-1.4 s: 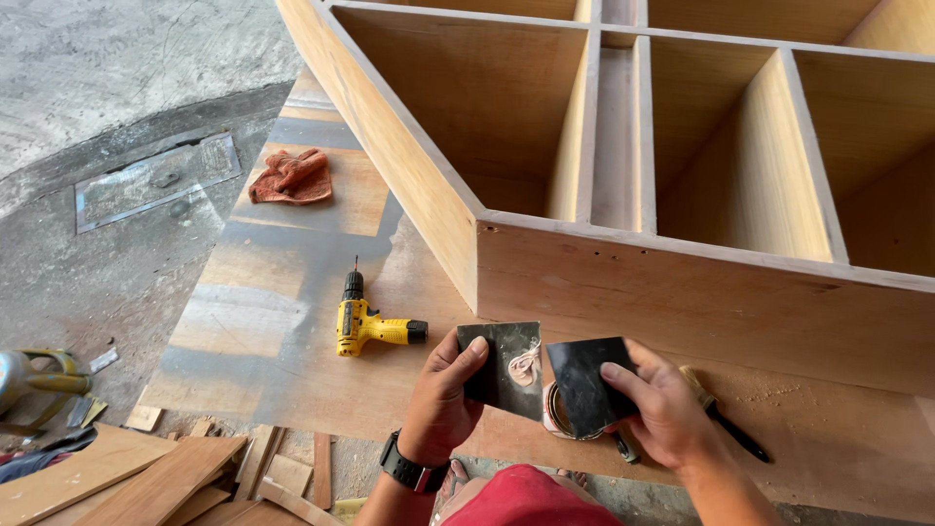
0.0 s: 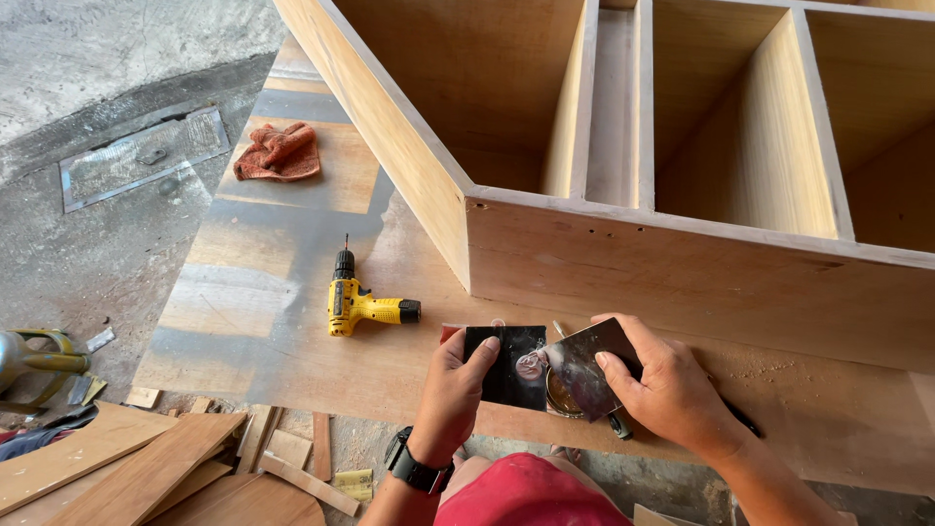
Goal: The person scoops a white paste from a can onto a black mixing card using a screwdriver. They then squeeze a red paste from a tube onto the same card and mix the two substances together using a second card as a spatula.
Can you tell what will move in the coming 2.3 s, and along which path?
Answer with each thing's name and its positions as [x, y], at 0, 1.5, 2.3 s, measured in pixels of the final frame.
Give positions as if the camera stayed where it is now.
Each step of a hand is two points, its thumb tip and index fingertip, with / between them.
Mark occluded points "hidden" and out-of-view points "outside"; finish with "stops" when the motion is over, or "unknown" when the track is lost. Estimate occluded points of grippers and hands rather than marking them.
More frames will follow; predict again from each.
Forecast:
black mixing card with paste blob: [505, 365] [505, 369] [521, 354]
black scraper card: [595, 367] [558, 371] [579, 359]
right hand: [605, 357]/[595, 327] [583, 390]/[548, 388] [608, 382]/[574, 379]

